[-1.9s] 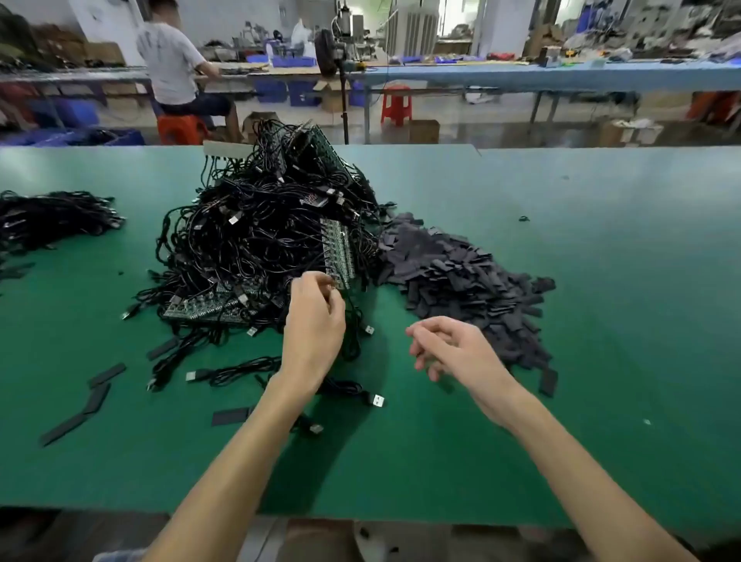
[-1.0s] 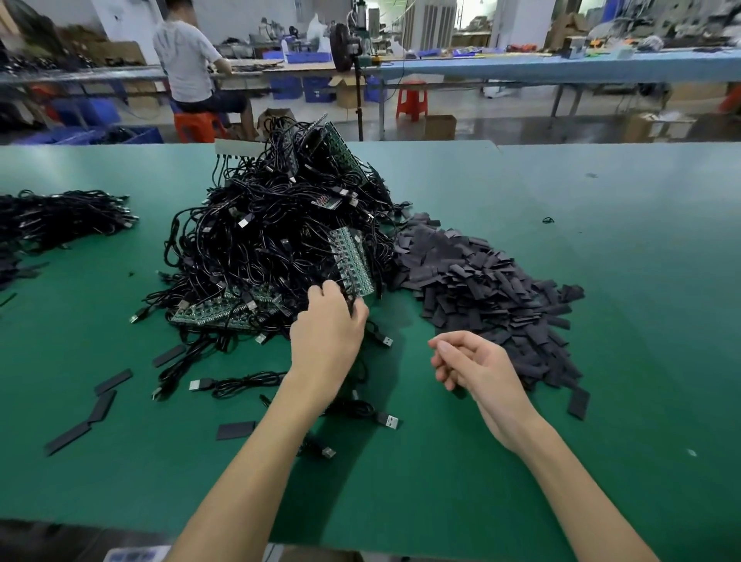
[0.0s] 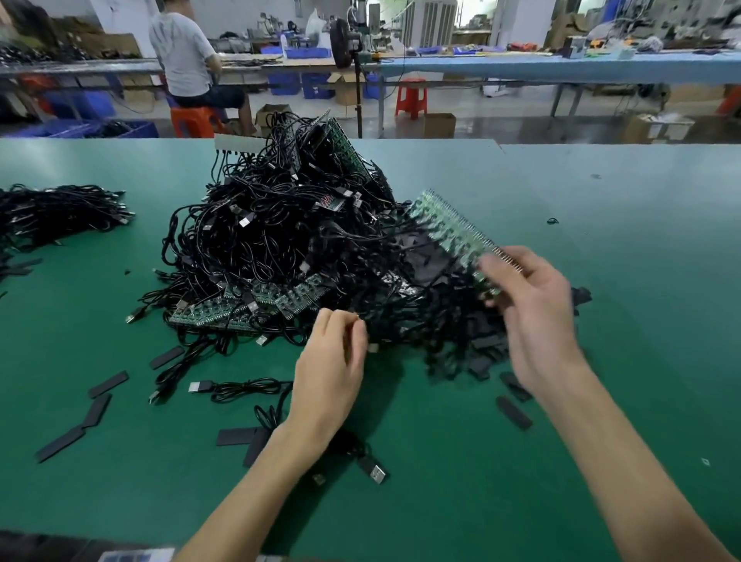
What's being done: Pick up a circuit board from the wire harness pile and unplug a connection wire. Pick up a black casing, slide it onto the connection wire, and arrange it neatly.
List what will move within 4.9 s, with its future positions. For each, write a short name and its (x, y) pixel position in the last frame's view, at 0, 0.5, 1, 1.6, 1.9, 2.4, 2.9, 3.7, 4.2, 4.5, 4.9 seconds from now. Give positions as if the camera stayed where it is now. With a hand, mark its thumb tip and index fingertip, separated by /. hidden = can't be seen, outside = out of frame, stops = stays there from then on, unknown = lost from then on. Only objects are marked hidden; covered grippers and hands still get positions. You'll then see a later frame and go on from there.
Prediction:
green circuit board strip with black cables: (461, 238) (458, 287) (443, 332) (429, 335) (436, 342) (436, 346) (445, 331) (422, 318) (355, 319) (318, 320) (318, 320)
black USB cable with small circuit board: hidden hidden hidden hidden hidden hidden (379, 376) (376, 338) (381, 355) (423, 399) (395, 376)
left hand: (359, 322)/(361, 329) (363, 305)/(382, 306) (388, 303)/(388, 329) (413, 338)/(410, 342) (412, 338)/(410, 341) (413, 338)/(403, 342) (381, 319)/(376, 322) (393, 263)/(405, 266) (510, 321)/(506, 332) (516, 321)/(511, 333) (452, 322)/(449, 334)
right hand: (480, 259)/(483, 255) (493, 276)/(484, 291) (473, 331)/(472, 349) (417, 341)/(419, 323) (421, 340)/(423, 326) (418, 340)/(422, 332) (432, 327)/(433, 318) (416, 324)/(423, 313) unknown

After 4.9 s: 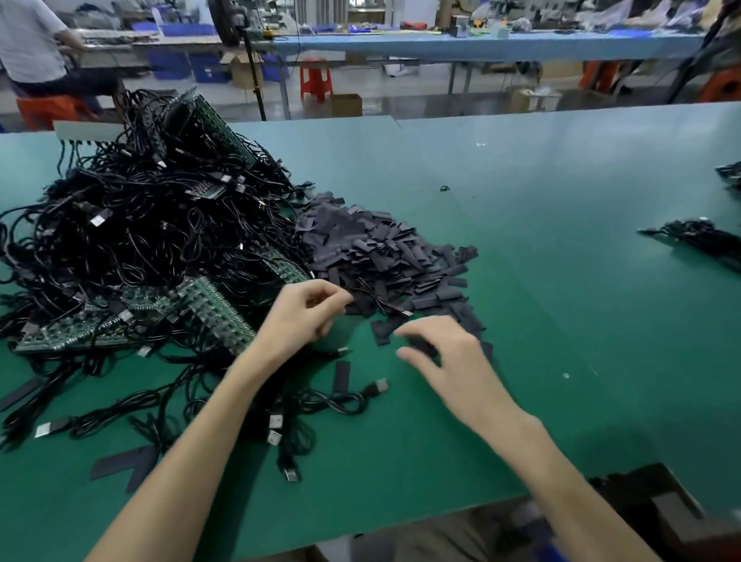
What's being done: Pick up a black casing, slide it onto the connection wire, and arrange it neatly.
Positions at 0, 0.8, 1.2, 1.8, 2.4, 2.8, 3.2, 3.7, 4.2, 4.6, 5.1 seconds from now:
black USB cable with small circuit board: (299, 359) (334, 388) (332, 390) (331, 389) (330, 390) (330, 391) (330, 391) (330, 393) (331, 392) (337, 391) (338, 388)
left hand: (349, 295)/(348, 307) (374, 335)/(378, 323) (375, 331)/(379, 319) (362, 330)/(377, 318) (357, 327)/(376, 319) (342, 324)/(372, 317) (362, 323)/(377, 313) (380, 336)/(382, 315) (374, 329)/(383, 331) (378, 328)/(388, 327) (380, 324)/(388, 311)
right hand: (399, 351)/(395, 332) (402, 319)/(400, 311) (399, 323)/(398, 314) (396, 330)/(394, 318) (396, 328)/(396, 314) (395, 332)/(393, 319) (394, 331)/(395, 312) (392, 332)/(392, 315) (391, 334)/(390, 318) (397, 324)/(393, 315) (399, 316)/(391, 316)

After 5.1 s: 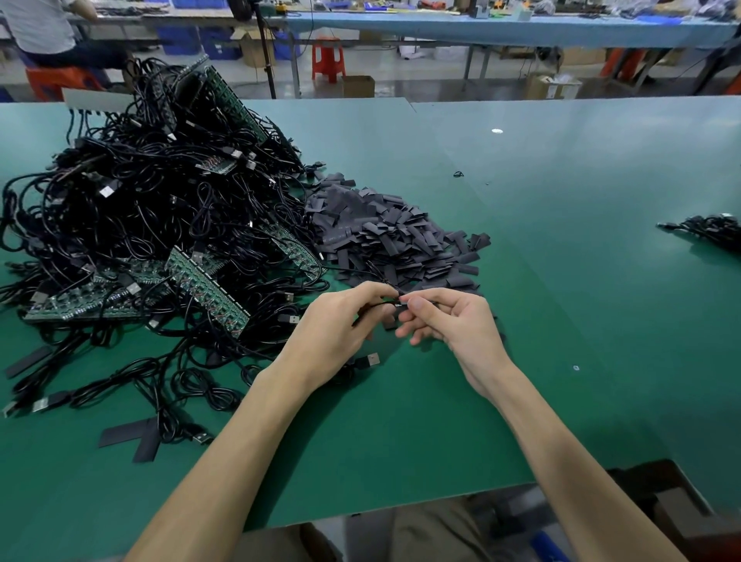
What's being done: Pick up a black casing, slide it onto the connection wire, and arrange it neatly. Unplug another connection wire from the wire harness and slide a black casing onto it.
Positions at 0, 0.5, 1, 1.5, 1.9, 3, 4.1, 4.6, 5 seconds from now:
black USB cable with small circuit board: (345, 370) (346, 370) (347, 369) (347, 363) (349, 362) (368, 324) (482, 318) (539, 298) (549, 312)
flat black casing sleeve: (415, 305) (414, 303) (414, 304) (411, 310) (408, 315) (454, 273) (470, 272) (544, 267) (542, 269)
left hand: (389, 308)/(398, 295) (392, 307)/(396, 297) (390, 306)/(394, 297) (389, 312)/(388, 310) (384, 315)/(385, 315) (366, 333)/(362, 311) (367, 309)/(369, 315) (355, 328)/(360, 324) (378, 343)/(370, 330)
right hand: (409, 300)/(401, 300) (414, 297)/(405, 295) (402, 305)/(397, 302) (396, 315)/(396, 305) (393, 322)/(394, 310) (455, 274)/(452, 277) (475, 282)/(467, 271) (556, 299)/(548, 292) (402, 314)/(413, 296)

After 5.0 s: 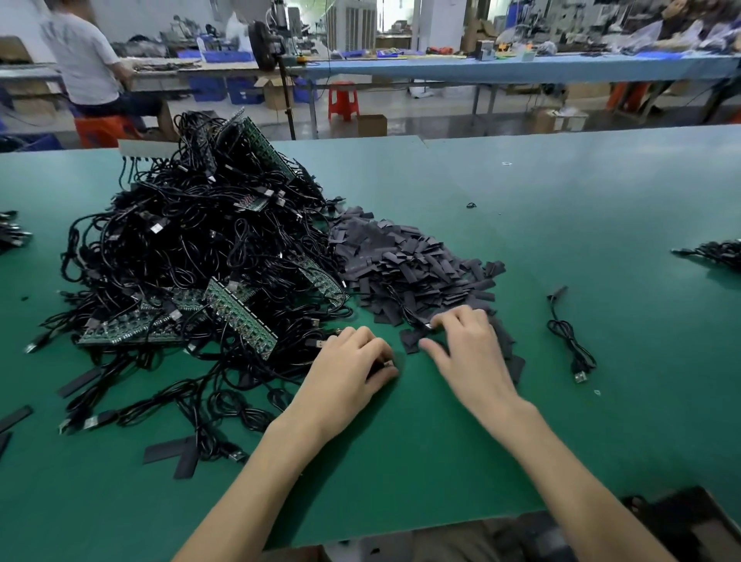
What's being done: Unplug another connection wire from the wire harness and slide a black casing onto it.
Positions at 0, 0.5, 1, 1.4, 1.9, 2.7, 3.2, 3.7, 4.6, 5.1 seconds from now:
green circuit board strip with black cables: (240, 317) (240, 317) (240, 317) (240, 317) (286, 333) (343, 345) (283, 337) (261, 344) (226, 367) (226, 367)
black USB cable with small circuit board: hidden hidden hidden hidden hidden (370, 363) (359, 343) (359, 337) (351, 341) (352, 326)
flat black casing sleeve: (412, 338) (419, 336) (416, 337) (398, 407) stops
left hand: (401, 366)/(392, 354) (398, 362)/(396, 356) (410, 314)/(403, 311) (346, 335)/(352, 317) (300, 328)/(301, 320) (367, 340)/(363, 338) (331, 328)/(316, 328) (295, 327)/(296, 332) (335, 320)/(322, 325) (331, 305)/(319, 314)
right hand: (423, 339)/(433, 321) (412, 339)/(418, 337) (415, 329)/(406, 331) (401, 349)/(400, 348) (388, 344)/(386, 329) (369, 356)/(384, 361) (394, 326)/(402, 330) (436, 311)/(435, 312) (376, 337)/(377, 339) (371, 339)/(382, 319)

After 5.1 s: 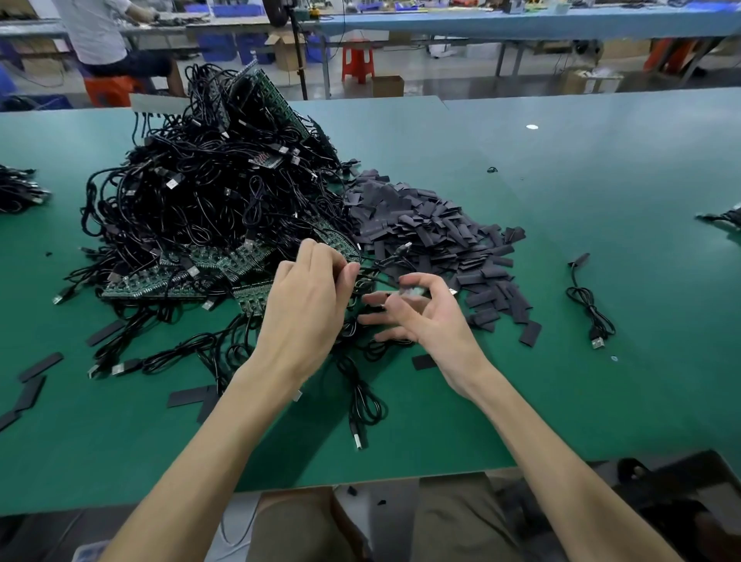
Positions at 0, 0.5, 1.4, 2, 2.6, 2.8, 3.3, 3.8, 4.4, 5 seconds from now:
black USB cable with small circuit board: (368, 284) (392, 305) (378, 321) (421, 286) (381, 326) (381, 328) (358, 301) (350, 347) (375, 377) (378, 386)
flat black casing sleeve: hidden hidden hidden hidden hidden (443, 327) (433, 300) (430, 284) (422, 288) (427, 285)
left hand: (348, 262)/(336, 271) (377, 308)/(362, 313) (333, 267)/(330, 278) (423, 296)/(419, 281) (394, 300)/(424, 282) (383, 304)/(414, 286) (378, 275)/(380, 291) (406, 287)/(411, 309) (412, 287)/(418, 286) (410, 291)/(424, 290)
right hand: (387, 297)/(398, 280) (387, 299)/(389, 289) (411, 289)/(392, 290) (461, 260)/(442, 254) (426, 320)/(439, 308) (427, 331)/(444, 324) (431, 306)/(431, 297) (428, 288)/(421, 285) (420, 298)/(417, 285) (434, 287)/(427, 281)

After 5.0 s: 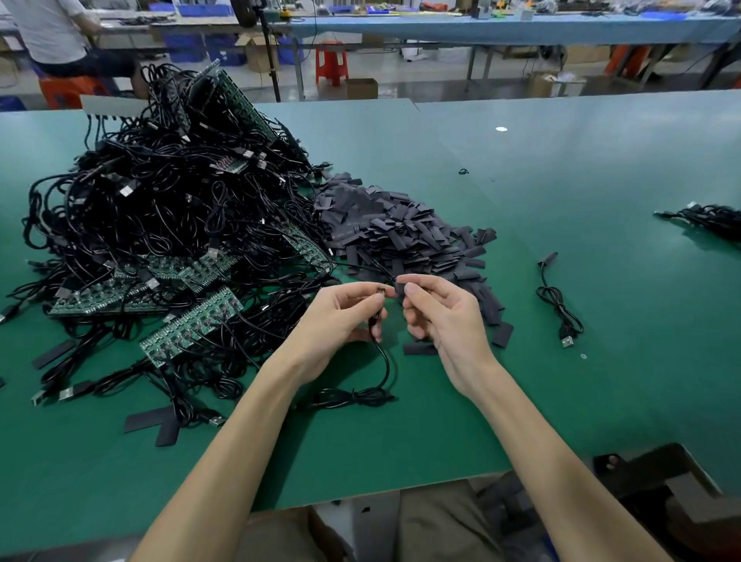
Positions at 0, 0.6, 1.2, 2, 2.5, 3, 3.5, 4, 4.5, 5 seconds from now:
black USB cable with small circuit board: (353, 396) (352, 397) (350, 392) (355, 375) (353, 382) (342, 385) (341, 389) (339, 397) (334, 398) (323, 400)
flat black casing sleeve: (401, 290) (406, 295) (405, 299) (393, 314) (397, 308) stops
left hand: (383, 297)/(397, 295) (377, 298)/(383, 302) (374, 294)/(384, 301) (363, 300)/(378, 303) (375, 294)/(385, 294) (372, 299)/(379, 306) (371, 302)/(388, 304) (373, 311)/(387, 312) (374, 316)/(385, 317) (377, 317)/(386, 319)
right hand: (408, 291)/(400, 286) (401, 297)/(397, 293) (399, 303)/(394, 296) (384, 322)/(379, 308) (388, 312)/(384, 300) (396, 307)/(394, 297) (395, 307)/(392, 296) (392, 311)/(389, 299) (389, 317)/(390, 303) (391, 316)/(393, 307)

